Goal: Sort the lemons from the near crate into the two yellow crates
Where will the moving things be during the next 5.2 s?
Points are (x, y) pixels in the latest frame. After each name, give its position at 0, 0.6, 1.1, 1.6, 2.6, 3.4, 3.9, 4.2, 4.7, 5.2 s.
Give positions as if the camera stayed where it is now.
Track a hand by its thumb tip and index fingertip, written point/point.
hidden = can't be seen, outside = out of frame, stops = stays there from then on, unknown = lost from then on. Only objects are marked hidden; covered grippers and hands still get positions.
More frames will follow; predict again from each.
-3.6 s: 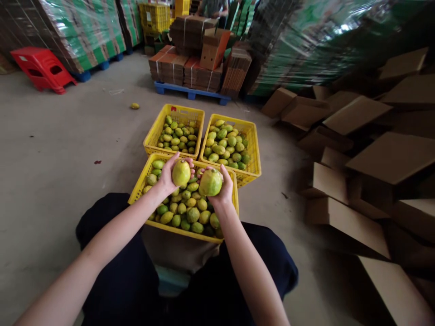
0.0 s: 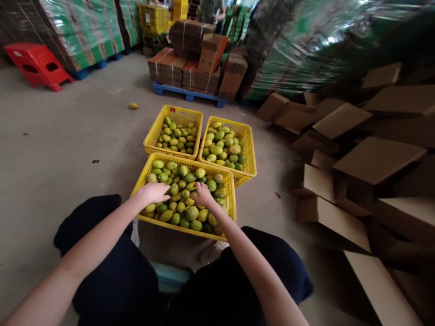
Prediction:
large green lemon: hidden hidden hidden hidden hidden (228, 178) (229, 180) (224, 182) (220, 182) (218, 184)
left hand: (170, 197)/(170, 193) (157, 185)/(158, 179) (157, 184)/(156, 177) (158, 190)/(157, 184) (174, 175)/(179, 172) (173, 183)/(177, 177) (166, 181)/(168, 173) (158, 188)/(167, 175) (163, 206)/(169, 200) (176, 199)/(171, 198)
right hand: (191, 194)/(193, 188) (190, 179)/(185, 176) (196, 190)/(192, 178) (192, 192)/(193, 182) unknown

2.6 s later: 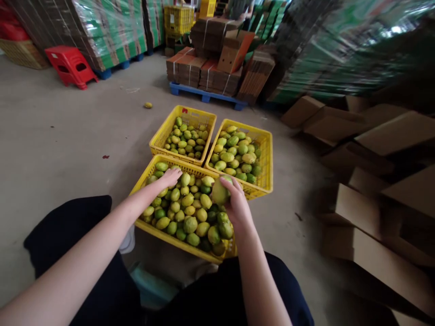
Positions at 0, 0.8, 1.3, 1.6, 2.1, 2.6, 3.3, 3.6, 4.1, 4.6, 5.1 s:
large green lemon: hidden (230, 194) (230, 196) (224, 198) (220, 197) (218, 198) (213, 178) (218, 182) (218, 190) (211, 190) (214, 190)
pale yellow-green lemon: hidden hidden hidden hidden hidden hidden (191, 171) (196, 171) (176, 171) (177, 179) (174, 181)
left hand: (176, 180)/(181, 177) (173, 188)/(179, 182) (167, 185)/(170, 177) (157, 191)/(168, 179) (161, 210)/(168, 205) (173, 206)/(169, 205) (192, 183)/(191, 162) (197, 184)/(197, 161) (174, 157)/(184, 161) (179, 163)/(187, 168) (179, 168)/(181, 171)

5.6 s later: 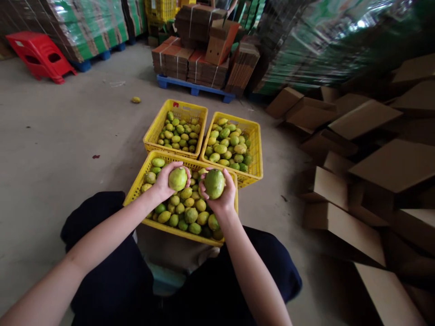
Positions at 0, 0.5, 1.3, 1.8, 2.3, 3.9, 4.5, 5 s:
large green lemon: (215, 184) (214, 180) (229, 180) (228, 183) (180, 210) hidden hidden hidden
pale yellow-green lemon: (177, 178) (179, 167) (191, 177) (181, 139) hidden hidden hidden hidden
small pale green lemon: hidden hidden hidden hidden hidden hidden (185, 167) (157, 159)
left hand: (183, 162)/(185, 171) (177, 158)/(187, 150) (193, 174)/(201, 170) (159, 155)/(152, 149) (154, 203)/(155, 193) (178, 203)/(175, 198) (183, 168)/(183, 169) (155, 148)/(165, 154)
right hand: (222, 168)/(207, 170) (222, 169)/(213, 162) (238, 169)/(239, 166) (235, 171)/(236, 167) (177, 208)/(175, 203) (203, 218)/(203, 207) (224, 209)/(210, 193) (221, 199)/(212, 189)

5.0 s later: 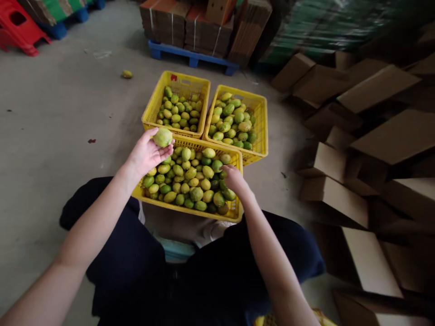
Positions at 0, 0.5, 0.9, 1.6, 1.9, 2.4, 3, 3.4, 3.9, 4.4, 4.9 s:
small pale green lemon: (162, 138) (168, 144) (165, 144) (178, 142) (193, 150) (192, 149) (196, 149) (196, 141) (194, 135) (189, 139) (192, 151)
oval yellow lemon: hidden hidden hidden (206, 146) (210, 155) (210, 154) (215, 155) (217, 148) (213, 144) (206, 150) (208, 158)
left hand: (160, 126)/(171, 133) (163, 135)/(169, 137) (162, 137)/(169, 139) (184, 147)/(179, 139) (200, 164)/(195, 142) (201, 162)/(190, 139) (202, 158)/(199, 140) (199, 152)/(190, 131) (188, 140)/(187, 128) (188, 138)/(192, 135) (193, 142)/(192, 154)
right hand: (228, 177)/(218, 169) (205, 177)/(205, 171) (203, 175)/(208, 168) (199, 155)/(203, 145) (201, 167)/(210, 145) (201, 163)/(210, 144) (208, 160)/(212, 144) (211, 161)/(224, 145) (219, 154)/(222, 141) (213, 152)/(204, 147) (212, 145)/(199, 161)

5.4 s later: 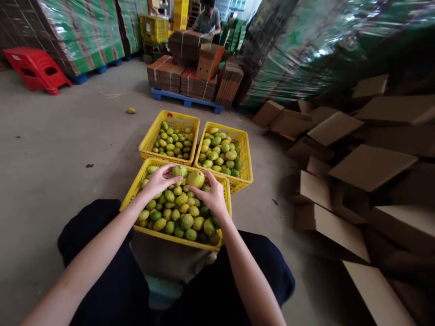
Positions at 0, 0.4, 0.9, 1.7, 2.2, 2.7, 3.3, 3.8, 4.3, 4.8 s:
small pale green lemon: (179, 171) (183, 178) (180, 173) (174, 182) (168, 182) (171, 182) (167, 179) (180, 259) hidden hidden
oval yellow lemon: (196, 179) (199, 177) (195, 180) (203, 188) (202, 188) (195, 189) (199, 192) (221, 188) (212, 188) (177, 240)
left hand: (185, 179)/(182, 168) (187, 186)/(184, 170) (176, 168)/(178, 165) (177, 172)/(181, 175) (169, 174)/(168, 172) (169, 172)/(169, 172) (165, 165)/(171, 167) (194, 245)/(194, 244) (174, 192)/(173, 190) (179, 221)/(171, 216)
right hand: (188, 187)/(196, 174) (193, 183)/(203, 172) (196, 184)/(195, 172) (207, 176)/(198, 178) (204, 177)/(200, 174) (199, 177)/(196, 177) (208, 175)/(200, 181) (228, 178)/(222, 177) (218, 175)/(214, 178) (166, 235)/(169, 224)

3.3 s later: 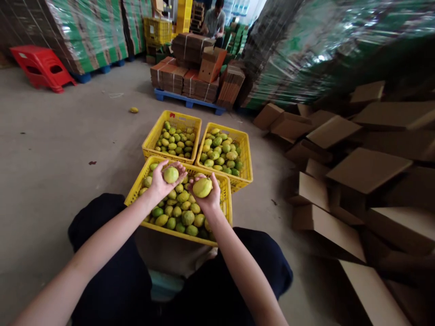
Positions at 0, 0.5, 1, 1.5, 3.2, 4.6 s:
small pale green lemon: (171, 174) (182, 251) hidden hidden hidden hidden
oval yellow lemon: (202, 187) (222, 184) (213, 184) (180, 232) hidden hidden
left hand: (170, 161)/(175, 163) (196, 239)/(196, 237) (177, 188)/(176, 186) (181, 216)/(173, 211) (199, 180)/(193, 184) (171, 202)/(170, 204)
right hand: (210, 171)/(203, 177) (229, 175)/(224, 174) (220, 172)/(216, 175) (170, 227)/(172, 217) (219, 180)/(218, 168) (246, 165)/(249, 165)

